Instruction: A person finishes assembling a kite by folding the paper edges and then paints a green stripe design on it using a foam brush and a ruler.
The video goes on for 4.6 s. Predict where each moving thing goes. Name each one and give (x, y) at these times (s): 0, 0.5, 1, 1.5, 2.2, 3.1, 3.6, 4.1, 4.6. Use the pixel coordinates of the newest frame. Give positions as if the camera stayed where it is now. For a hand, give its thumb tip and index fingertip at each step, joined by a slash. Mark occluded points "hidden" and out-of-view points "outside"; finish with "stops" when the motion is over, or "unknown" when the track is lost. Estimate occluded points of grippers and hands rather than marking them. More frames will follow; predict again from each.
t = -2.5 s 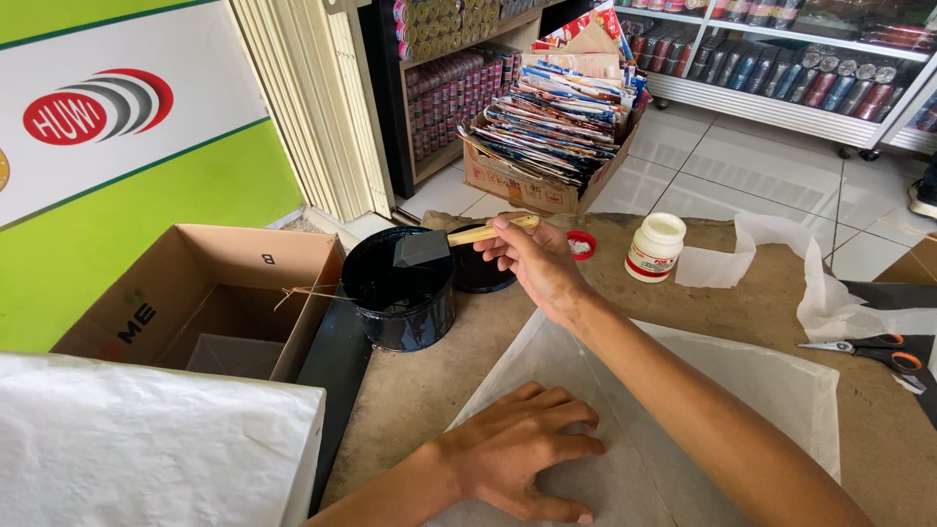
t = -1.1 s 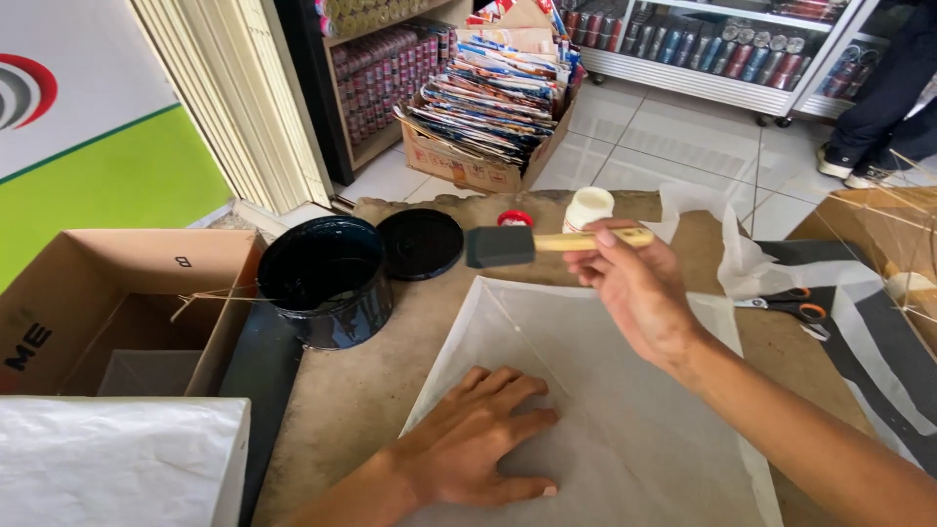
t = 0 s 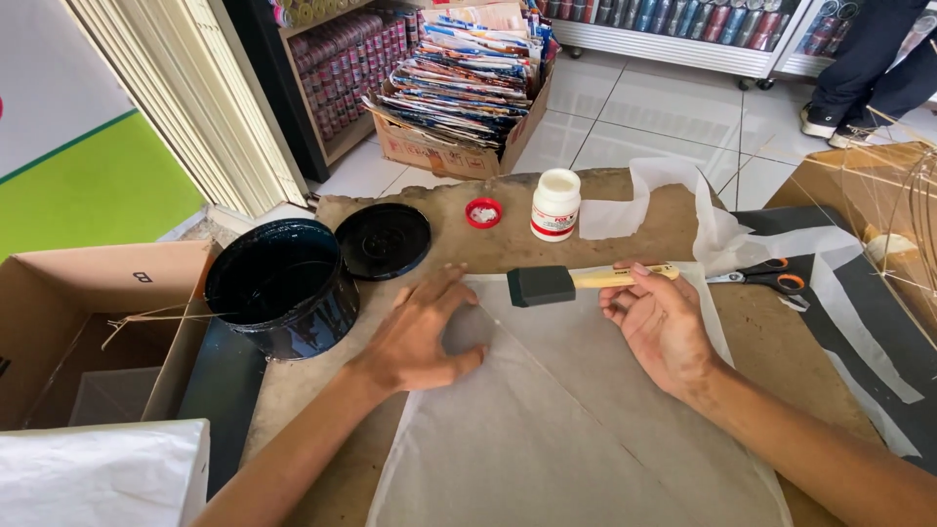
foam brush with wooden handle: (589, 280) (589, 276) (539, 306) (521, 300) (508, 310) (495, 320) stops
white paper kite: (578, 417) (625, 424) (618, 414) (607, 400) stops
left hand: (483, 354)/(475, 307) (473, 391)/(451, 337) (432, 346)/(430, 334) (419, 343)/(420, 337) (411, 337)/(416, 338) (412, 339)/(417, 329) (411, 338)/(414, 330) (411, 338)/(420, 331) (416, 343)/(426, 338)
right hand: (639, 266)/(615, 263) (638, 253)/(617, 251) (568, 295)/(563, 286) (551, 283)/(542, 278) (534, 296)/(528, 290) (516, 312)/(510, 303) (514, 318)/(511, 308) (508, 326)/(505, 315) (512, 319)/(509, 312)

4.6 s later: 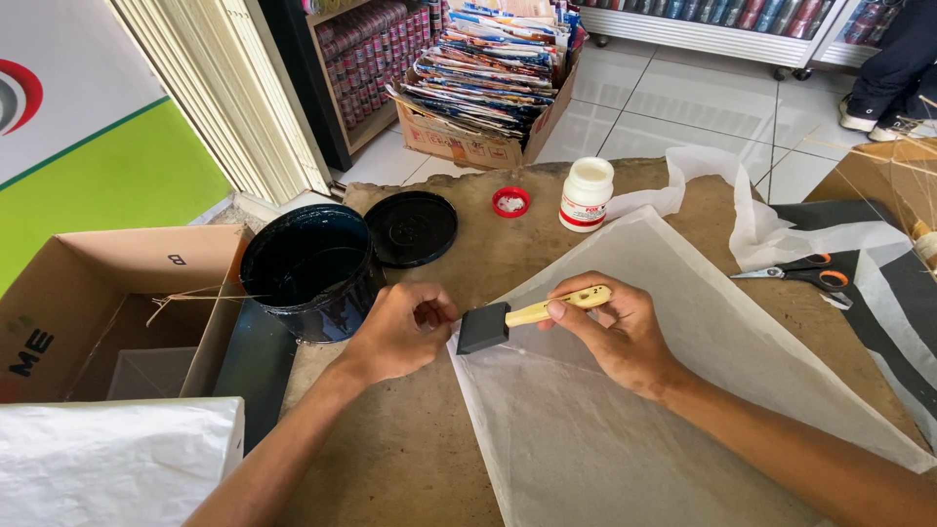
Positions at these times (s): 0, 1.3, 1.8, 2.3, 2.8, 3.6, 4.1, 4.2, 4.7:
foam brush with wooden handle: (529, 315) (521, 322) (519, 324) (520, 327) (551, 336) (874, 424) (934, 436) (935, 436) (936, 444)
left hand: (447, 331)/(456, 325) (442, 329)/(453, 324) (442, 329)/(454, 324) (442, 331)/(454, 324) (433, 330)/(446, 322) (372, 322)/(371, 312) (480, 345)/(496, 340) (565, 398)/(584, 367) (721, 507)/(777, 453)
right hand: (547, 308)/(544, 301) (536, 324)/(534, 310) (535, 325)/(533, 310) (534, 333)/(532, 321) (568, 344)/(562, 330) (917, 420)/(911, 420) outside outside outside

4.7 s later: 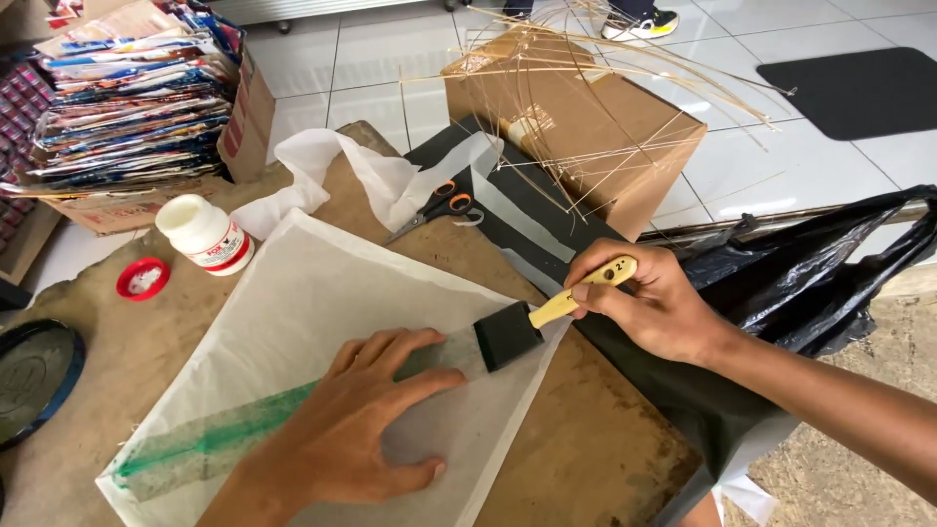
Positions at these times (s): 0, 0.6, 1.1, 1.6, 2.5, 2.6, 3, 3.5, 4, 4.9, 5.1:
foam brush with wooden handle: (550, 310) (578, 305) (594, 296) (594, 296) (646, 246) (624, 241) (505, 268) (416, 304) (360, 298) (323, 301) (326, 301)
left hand: (437, 471)/(463, 389) (433, 472)/(478, 409) (437, 470)/(479, 409) (428, 469)/(471, 413) (425, 464)/(472, 408) (429, 466)/(473, 410) (359, 494)/(386, 435) outside/(285, 483) outside/(176, 491) outside/(165, 473) outside/(171, 466)
right hand: (575, 288)/(569, 294) (604, 285)/(600, 289) (620, 274)/(615, 278) (625, 273)/(614, 278) (692, 218)/(689, 220) (671, 217)/(671, 215) (540, 239)/(536, 243) (444, 275)/(438, 277) (386, 276)/(379, 267) (358, 291)/(344, 276) (357, 290)/(344, 276)

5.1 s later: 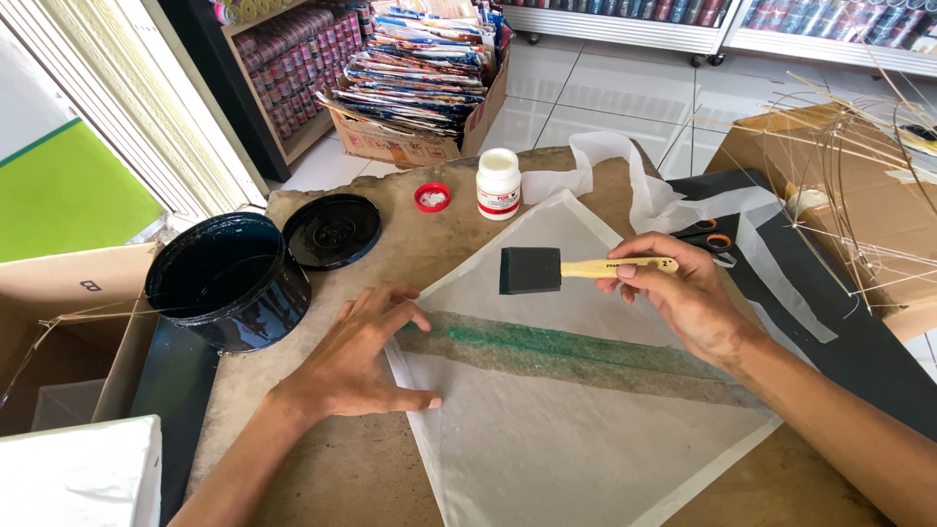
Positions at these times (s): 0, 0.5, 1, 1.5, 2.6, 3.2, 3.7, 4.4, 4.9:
foam brush with wooden handle: (586, 269) (563, 268) (478, 212) (365, 181) (251, 241) (277, 204) (284, 208) stops
left hand: (429, 406)/(426, 334) (424, 396)/(418, 336) (408, 376)/(391, 334) (296, 320)/(297, 327) (246, 322)/(248, 334) (269, 321)/(262, 328) (280, 321)/(277, 331) (262, 316)/(261, 325) (262, 318)/(258, 324)
right hand: (621, 271)/(608, 256) (600, 263)/(587, 251) (510, 190)/(498, 190) (384, 145)/(380, 148) (231, 216)/(272, 239) (281, 167)/(287, 175) (290, 174)/(290, 180) stops

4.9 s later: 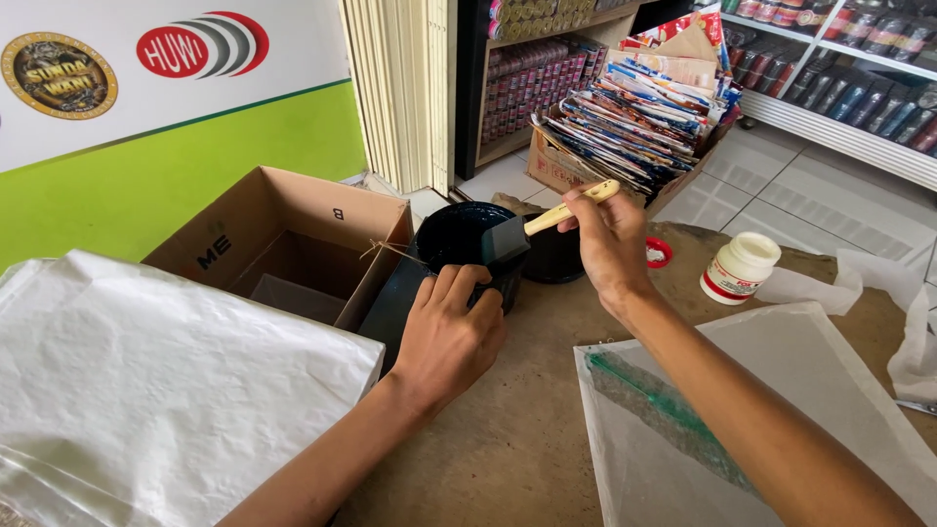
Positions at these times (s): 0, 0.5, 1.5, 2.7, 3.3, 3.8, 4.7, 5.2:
foam brush with wooden handle: (546, 221) (545, 226) (542, 233) (714, 321) (677, 368) (657, 362) (658, 366) (671, 379)
left hand: (489, 306)/(488, 311) (491, 306)/(490, 311) (492, 310)/(489, 313) (559, 330)/(566, 337) (553, 345)/(570, 350) (550, 346)/(567, 352) (550, 349)/(565, 360) (562, 357)/(573, 369)
right hand: (570, 196)/(563, 200) (563, 201)/(560, 201) (569, 211)/(562, 215) (761, 310)/(749, 322) (705, 365)/(701, 362) (684, 361)/(681, 357) (680, 363)/(677, 364) (695, 381)/(693, 386)

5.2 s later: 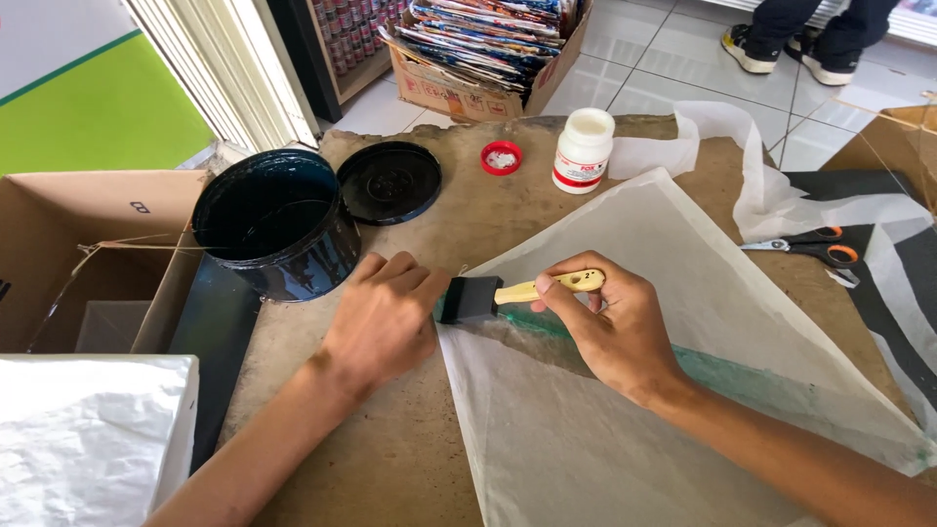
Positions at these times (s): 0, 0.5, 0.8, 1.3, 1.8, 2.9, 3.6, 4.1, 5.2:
foam brush with wooden handle: (517, 294) (570, 309) (573, 308) (583, 311) (634, 331) (814, 397) outside outside outside
left hand: (417, 301)/(432, 310) (501, 396)/(503, 275) (523, 413)/(552, 283) (521, 420)/(550, 274) (510, 423)/(560, 296) (552, 436)/(617, 305) (723, 477)/(809, 342) (782, 497)/(831, 374) (758, 492)/(819, 384)
right hand: (540, 289)/(540, 295) (595, 303)/(591, 309) (595, 307)/(590, 311) (610, 308)/(604, 314) (667, 320)/(654, 330) (862, 388)/(850, 396) outside outside outside

